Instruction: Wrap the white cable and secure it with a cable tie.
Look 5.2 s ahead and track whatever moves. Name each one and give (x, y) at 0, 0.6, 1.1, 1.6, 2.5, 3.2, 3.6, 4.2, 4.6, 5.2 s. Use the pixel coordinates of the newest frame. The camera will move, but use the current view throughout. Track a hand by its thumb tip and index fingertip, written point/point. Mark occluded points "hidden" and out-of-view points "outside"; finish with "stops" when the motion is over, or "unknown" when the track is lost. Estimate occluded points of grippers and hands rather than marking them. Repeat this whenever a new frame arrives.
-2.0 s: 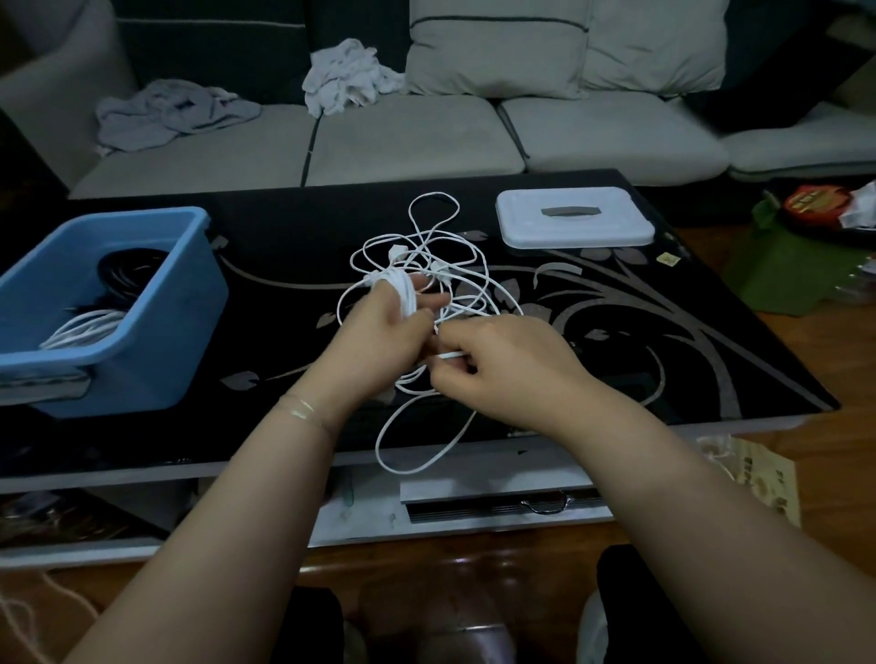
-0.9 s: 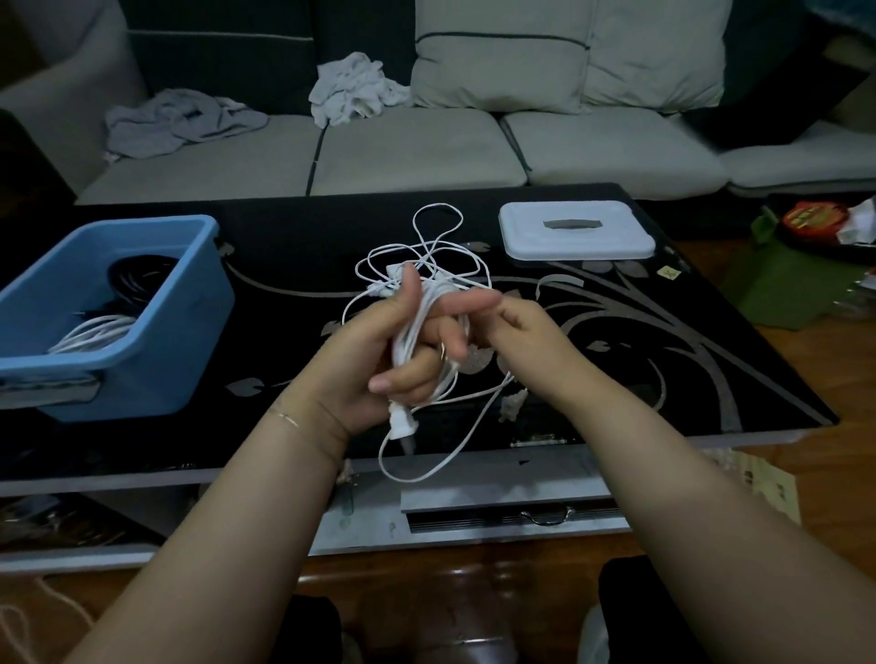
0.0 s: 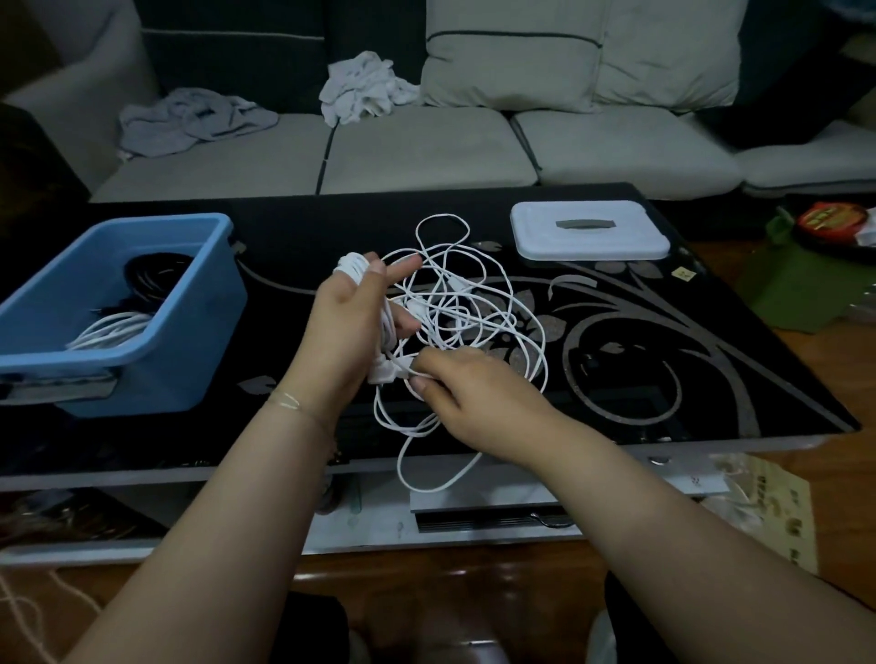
white extension cable: (375, 308) (429, 368) (401, 334) (372, 312) (376, 296) (448, 377) (465, 376) (473, 386) (474, 386) (493, 363)
left hand: (382, 262)/(416, 260) (456, 325)/(416, 377) (404, 279)/(445, 326) (340, 253)/(394, 252) (401, 279)/(410, 273) (464, 311)/(478, 384) (464, 301)/(491, 360) (480, 307)/(502, 367) (486, 327)/(499, 350) (487, 297)/(499, 321)
right hand: (410, 378)/(424, 386) (426, 372)/(445, 363) (460, 310)/(482, 320) (443, 316)/(444, 330) (426, 381)/(402, 358) (445, 343)/(438, 309) (462, 315)/(461, 310) (459, 323)/(462, 309) (463, 314)/(470, 313) (510, 275)/(510, 314)

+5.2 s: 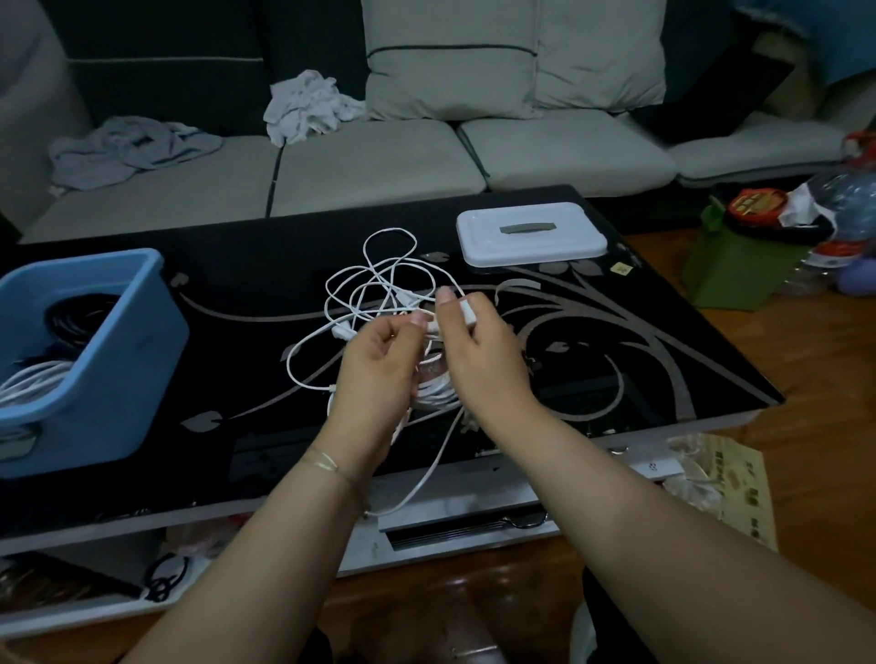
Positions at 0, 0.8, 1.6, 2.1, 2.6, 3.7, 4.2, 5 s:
white extension cable: (431, 376) (399, 356) (424, 366) (434, 389) (434, 409) (416, 384) (416, 394) (405, 392)
black cable tie: hidden hidden (467, 288) (449, 290) (400, 343) (414, 350) (408, 354) (407, 344)
left hand: (419, 313)/(433, 334) (373, 306)/(375, 339) (400, 309)/(403, 342) (418, 329)/(422, 354) (429, 345)/(434, 348) (395, 326)/(409, 348) (396, 325)/(398, 351) (396, 311)/(388, 324)
right hand: (438, 289)/(444, 327) (583, 342)/(599, 330) (467, 301)/(459, 297) (446, 299)/(444, 287) (413, 339)/(406, 326) (409, 338)/(424, 353) (404, 358)/(423, 362) (419, 362)/(409, 345)

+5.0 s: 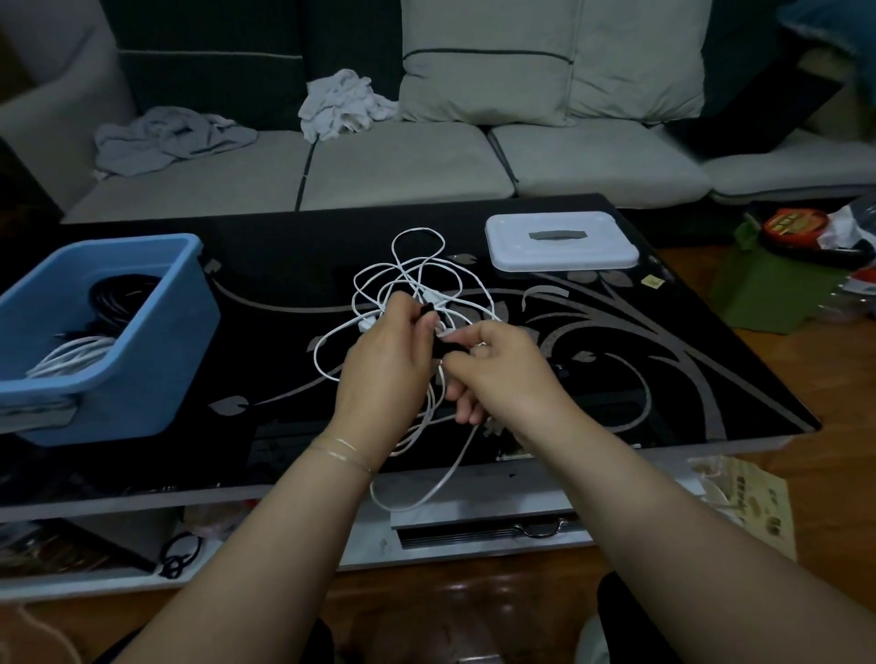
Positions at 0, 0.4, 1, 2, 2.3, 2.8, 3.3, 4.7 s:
white extension cable: (433, 390) (429, 388) (453, 394) (488, 400) (488, 404) (479, 373) (467, 372) (446, 383)
black cable tie: (438, 342) (432, 354) (448, 369) (487, 374) (489, 385) (462, 309) (469, 303) (430, 326)
left hand: (430, 309)/(421, 322) (418, 310)/(417, 331) (455, 331)/(442, 347) (497, 379)/(482, 367) (480, 387)/(468, 386) (476, 349)/(475, 343) (465, 333)/(466, 339) (429, 322)/(449, 322)
right hand: (449, 361)/(439, 343) (440, 353)/(455, 365) (451, 379)/(449, 324) (456, 362)/(463, 379) (462, 385)/(448, 373) (462, 322)/(464, 296) (463, 316)/(473, 292) (445, 330)/(443, 315)

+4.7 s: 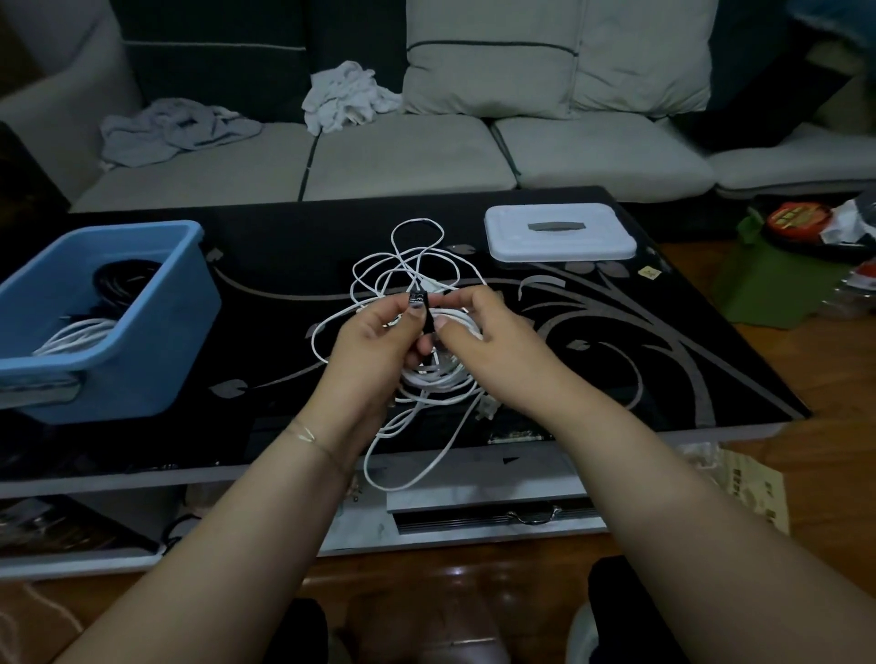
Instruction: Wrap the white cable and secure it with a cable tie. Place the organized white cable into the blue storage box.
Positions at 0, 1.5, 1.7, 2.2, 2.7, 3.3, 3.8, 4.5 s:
white extension cable: (438, 366) (427, 381) (424, 385) (419, 396) (392, 396) (345, 381) (100, 230) (48, 268)
black cable tie: (423, 309) (435, 332) (428, 337) (416, 350) (391, 350) (351, 347) (46, 210) hidden
left hand: (422, 306)/(442, 305) (443, 340)/(455, 306) (441, 348)/(450, 312) (413, 355)/(428, 332) (388, 338)/(379, 343) (362, 336)/(378, 342) (81, 219)/(78, 205) (112, 258)/(56, 265)
right hand: (437, 313)/(435, 299) (445, 307)/(440, 304) (442, 313)/(437, 307) (427, 325)/(425, 318) (398, 320)/(402, 302) (374, 327)/(379, 302) (367, 304)/(382, 283) (380, 344)/(387, 335)

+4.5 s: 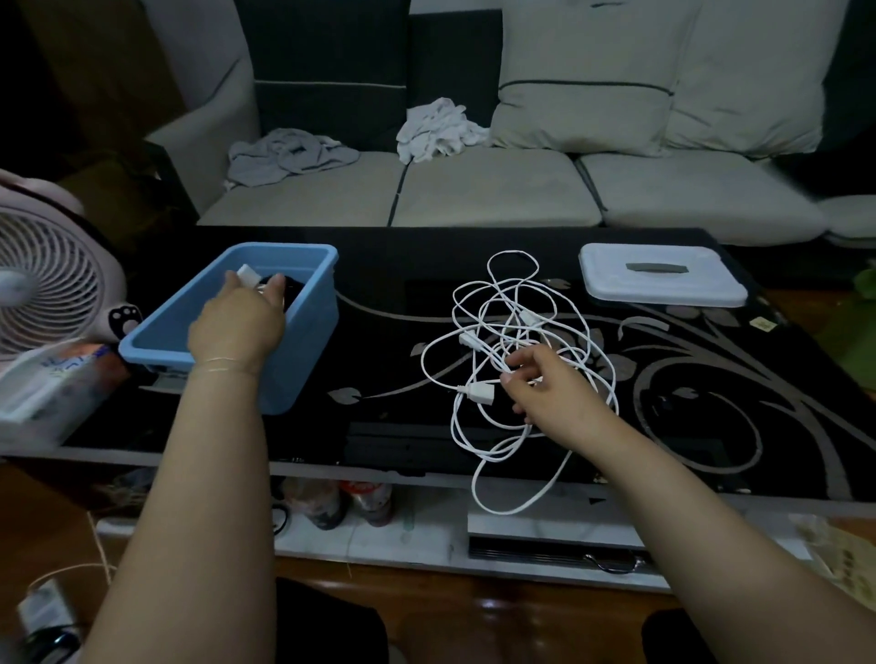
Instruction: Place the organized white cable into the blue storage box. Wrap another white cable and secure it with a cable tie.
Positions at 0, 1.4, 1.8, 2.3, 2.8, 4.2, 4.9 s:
white extension cable: (255, 285) (265, 320) stops
white extension cable: (500, 356) (543, 348) (571, 352) (557, 378) (504, 391) (577, 387) (507, 387)
left hand: (277, 275)/(230, 277) (496, 337)/(502, 327) (537, 342)/(544, 382) (524, 308)/(530, 311) (424, 279)/(456, 286) (551, 367)/(569, 421) (469, 305)/(501, 321)
right hand: (499, 373)/(504, 365) (577, 337)/(576, 330) (587, 336)/(590, 346) (543, 356)/(561, 388) (512, 426)/(488, 391) (561, 367)/(570, 383) (523, 418)/(489, 374)

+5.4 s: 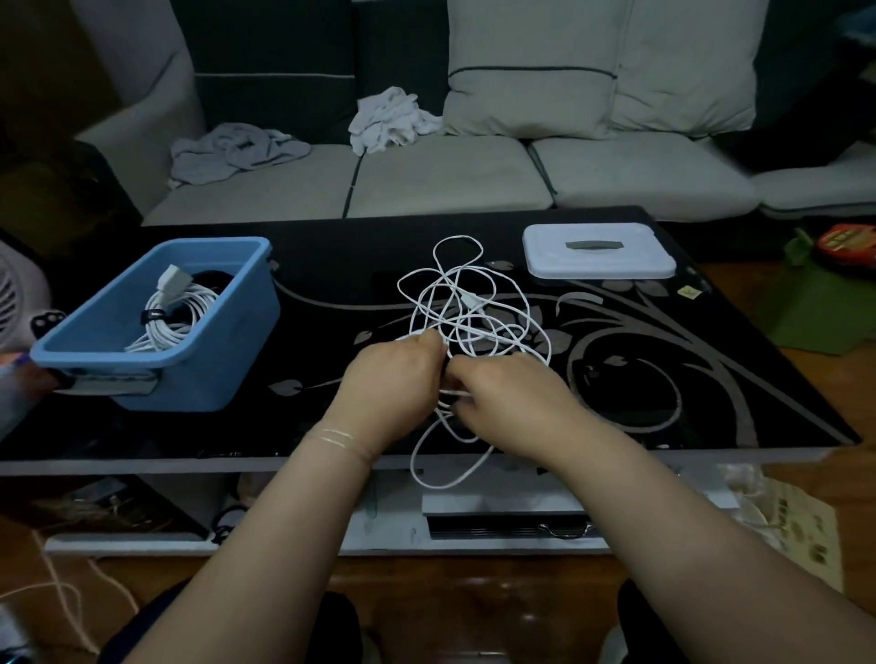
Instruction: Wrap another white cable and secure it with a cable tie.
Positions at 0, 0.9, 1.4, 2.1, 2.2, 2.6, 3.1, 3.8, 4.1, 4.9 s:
white extension cable: (446, 370) (429, 330) (444, 314) (407, 348) (408, 350) (433, 348) (454, 370) (387, 324) (420, 347) (383, 345)
left hand: (441, 353)/(432, 360) (374, 288)/(393, 309) (396, 305)/(398, 324) (372, 283)/(398, 294) (368, 284)/(389, 301) (424, 310)/(436, 323) (454, 350)/(436, 385) (308, 275)/(316, 317) (407, 299)/(397, 356) (355, 282)/(376, 297)
right hand: (452, 384)/(441, 365) (463, 340)/(479, 348) (504, 274)/(512, 300) (428, 373)/(447, 391) (421, 394)/(419, 384) (435, 426)/(409, 389) (453, 384)/(448, 365) (503, 316)/(525, 353) (431, 347)/(429, 330) (392, 408)/(402, 406)

